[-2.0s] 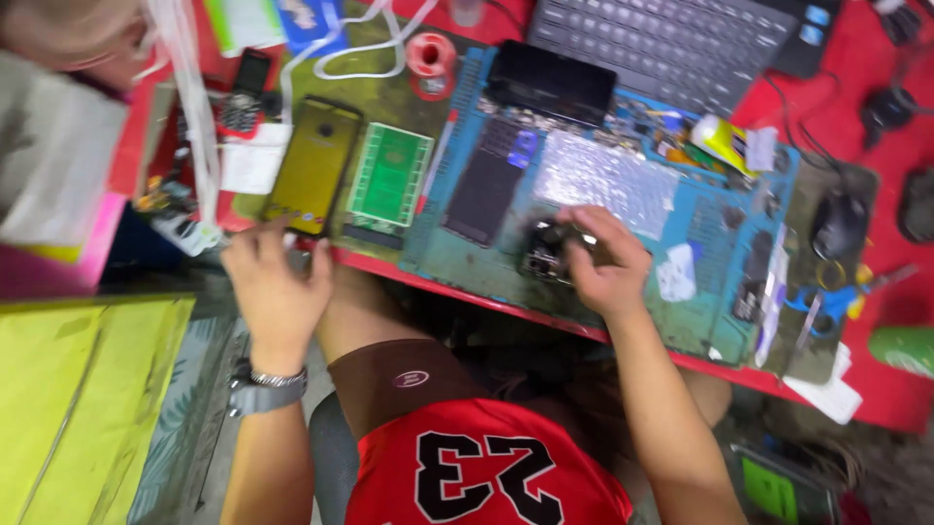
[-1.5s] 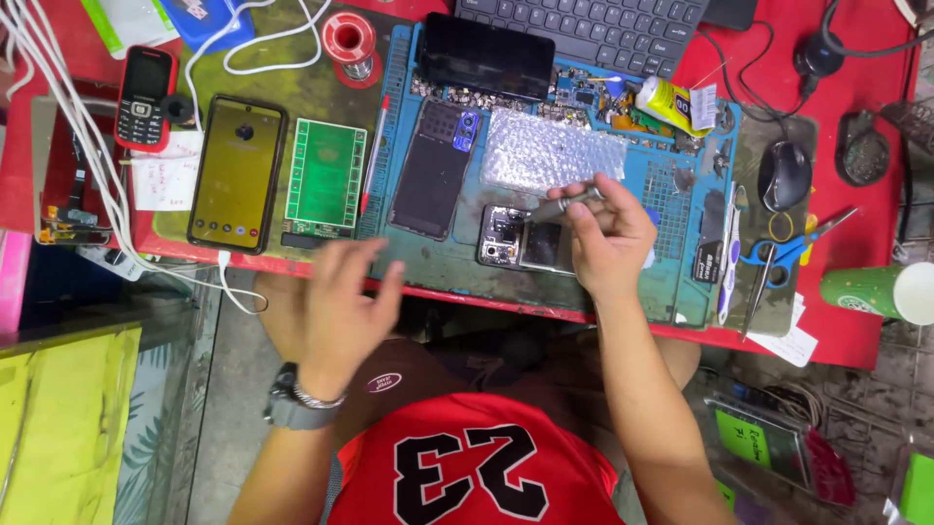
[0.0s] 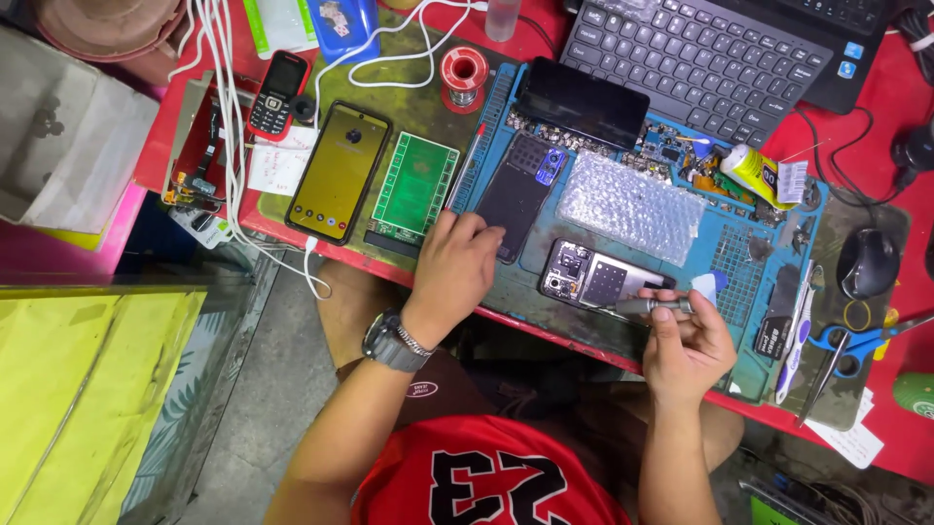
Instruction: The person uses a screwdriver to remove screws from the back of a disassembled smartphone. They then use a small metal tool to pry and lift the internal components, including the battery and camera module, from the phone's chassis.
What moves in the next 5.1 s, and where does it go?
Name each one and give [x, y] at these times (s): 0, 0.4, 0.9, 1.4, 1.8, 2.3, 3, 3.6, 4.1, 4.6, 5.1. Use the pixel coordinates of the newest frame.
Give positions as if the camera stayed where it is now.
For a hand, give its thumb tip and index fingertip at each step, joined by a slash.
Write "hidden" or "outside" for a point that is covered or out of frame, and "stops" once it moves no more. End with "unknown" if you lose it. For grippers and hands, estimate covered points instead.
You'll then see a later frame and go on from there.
small silver screwdriver: [652, 305] [649, 307] [641, 307] [616, 292] [632, 284] [630, 278] [605, 276] [598, 272] [615, 272] [605, 274] [628, 262]
left hand: [495, 242]/[500, 233] [362, 244]/[322, 238] [353, 251]/[301, 219] [547, 338]/[554, 306] [550, 338]/[558, 302] [550, 337]/[558, 301] [553, 338]/[560, 300] [506, 238]/[499, 240] [497, 235]/[497, 234] [500, 217]/[496, 220] [521, 237]/[531, 225]
right hand: [662, 313]/[695, 294] [658, 314]/[691, 297] [652, 313]/[687, 297] [614, 295]/[639, 282] [631, 288]/[655, 276] [627, 281]/[650, 270] [592, 284]/[619, 271] [590, 275]/[609, 270] [604, 276]/[632, 254] [599, 280]/[623, 268] [617, 266]/[631, 250]

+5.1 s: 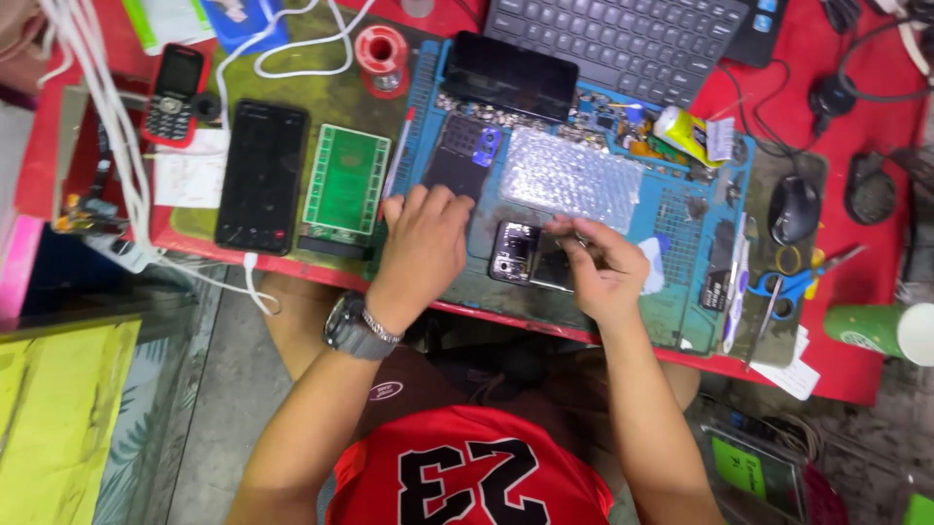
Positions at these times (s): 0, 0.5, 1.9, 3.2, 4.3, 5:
small silver screwdriver: [569, 238] [551, 236] [573, 248] [542, 273] [544, 271] [544, 266]
left hand: [460, 225]/[469, 211] [522, 272]/[525, 257] [446, 222]/[452, 217] [518, 289]/[517, 281] stops
right hand: [559, 243]/[570, 226] [550, 245]/[564, 233] [569, 260]/[597, 229] [537, 283]/[547, 269] [534, 283]/[553, 265] [542, 276]/[560, 250]

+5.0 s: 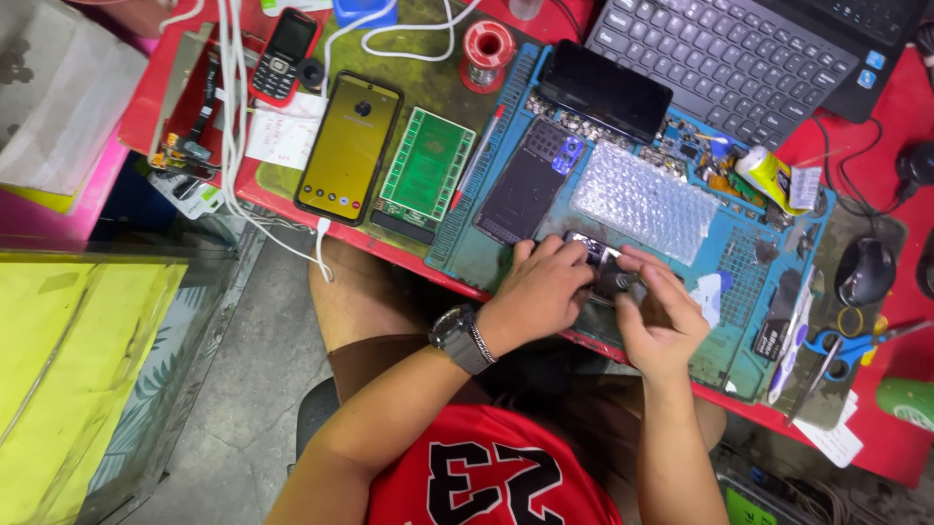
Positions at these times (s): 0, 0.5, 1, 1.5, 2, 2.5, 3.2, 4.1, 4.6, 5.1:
small silver screwdriver: [619, 280] [663, 285] [661, 282] [631, 285] [618, 283] [599, 292] [600, 289] [613, 277] [623, 273] [631, 278]
left hand: [584, 295]/[581, 290] [534, 236]/[539, 232] [529, 224]/[532, 220] [579, 299]/[581, 273] [575, 298]/[580, 276] [571, 302]/[573, 279] [570, 303]/[574, 277] [575, 294]/[584, 279] [574, 289]/[585, 278] [583, 286]/[584, 281]
right hand: [613, 290]/[642, 267] [658, 294]/[707, 269] [649, 292]/[699, 266] [623, 294]/[666, 272] [613, 293]/[648, 273] [592, 301]/[605, 306] [597, 297]/[609, 286] [602, 287]/[616, 288] [618, 280]/[627, 278] [634, 287]/[663, 266]

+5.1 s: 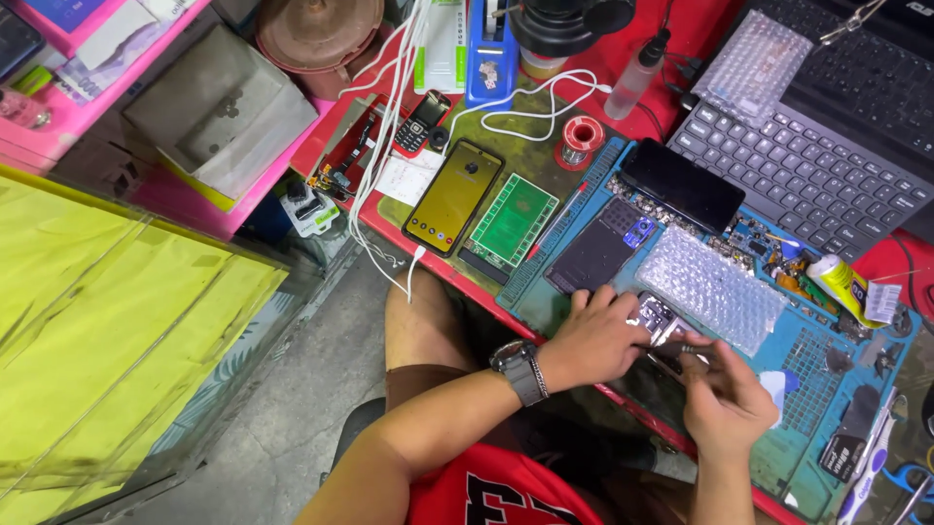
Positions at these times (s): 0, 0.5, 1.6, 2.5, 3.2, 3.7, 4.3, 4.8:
small silver screwdriver: [686, 351] [730, 377] [728, 371] [650, 347] [643, 341] [658, 337] [656, 344] [661, 338]
left hand: [637, 351]/[639, 348] [595, 286]/[601, 287] [575, 273]/[584, 275] [617, 366]/[631, 334] [627, 357]/[633, 333] [628, 357]/[626, 333] stops
right hand: [688, 362]/[719, 344] [718, 385]/[773, 372] [718, 380]/[771, 365] [621, 357]/[639, 350] [627, 351]/[649, 341] [649, 345]/[666, 333] [646, 345]/[656, 350] [659, 345]/[667, 339]

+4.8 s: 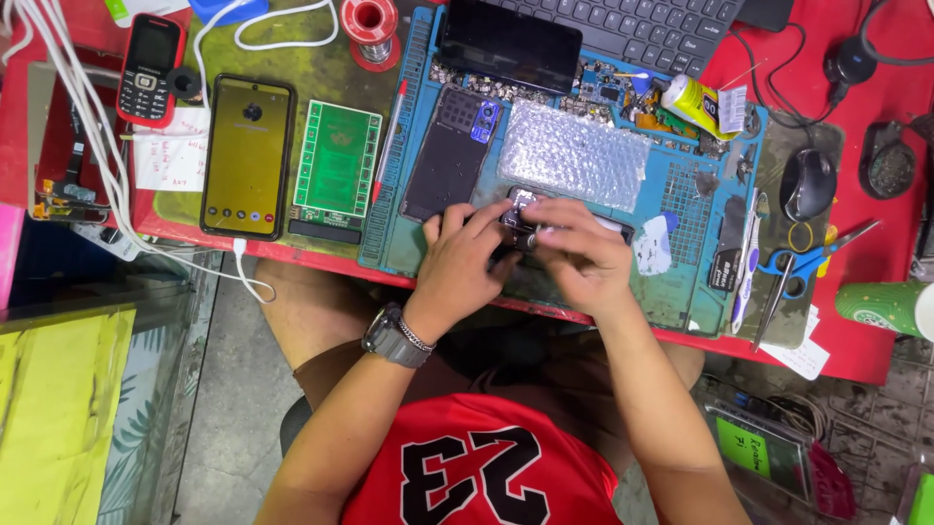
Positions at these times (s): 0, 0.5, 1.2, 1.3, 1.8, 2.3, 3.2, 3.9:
small silver screwdriver: [531, 238] [529, 240] [567, 232] [580, 226] [578, 228] [534, 227] [510, 240] [508, 226]
left hand: [516, 260]/[505, 244] [518, 260]/[504, 246] [516, 252]/[513, 246] [515, 249]/[513, 246] [431, 202]/[439, 198] [502, 252]/[504, 230] [503, 255]/[496, 249] [507, 251]/[498, 248]
right hand: [532, 245]/[535, 238] [535, 239]/[529, 235] [562, 244]/[589, 205] [585, 240]/[623, 202] [575, 239]/[612, 204] [530, 237]/[555, 206] [507, 250]/[515, 250] [519, 233]/[525, 220]

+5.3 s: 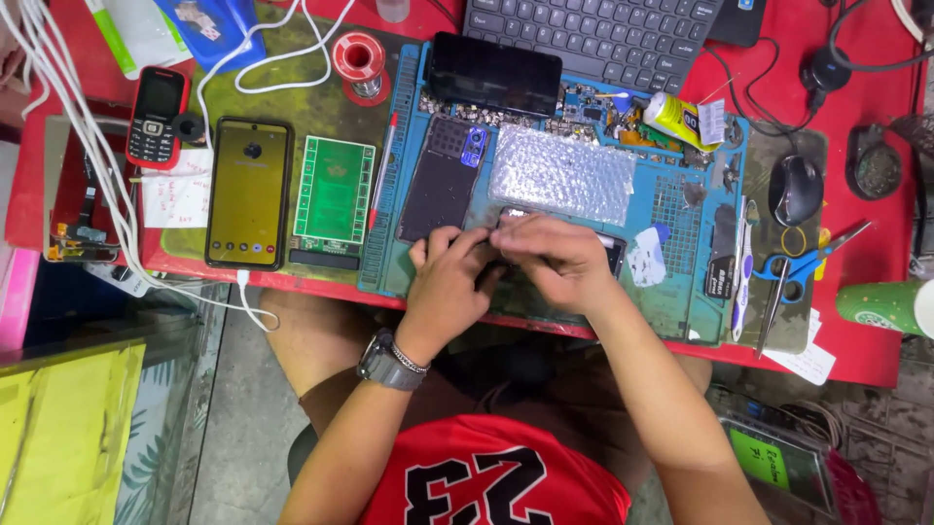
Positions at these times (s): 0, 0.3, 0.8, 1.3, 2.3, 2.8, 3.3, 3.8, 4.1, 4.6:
small silver screwdriver: [498, 241] [502, 248] [516, 253] [555, 232] [629, 252] [631, 242] [627, 254] [620, 253] [622, 254] [580, 239]
left hand: [499, 271]/[494, 259] [506, 272]/[495, 258] [501, 271]/[494, 260] [495, 263]/[492, 263] [508, 269]/[482, 249] [434, 207]/[435, 212] [420, 224]/[433, 220] [416, 229]/[429, 224] [434, 222]/[432, 217] [488, 272]/[494, 265]
right hand: [503, 251]/[498, 247] [508, 247]/[495, 247] [519, 249]/[512, 237] [562, 248]/[600, 204] [632, 267]/[667, 225] [621, 250]/[662, 216] [628, 263]/[673, 227] [620, 264]/[668, 228] [620, 266]/[668, 230] [579, 248]/[623, 212]

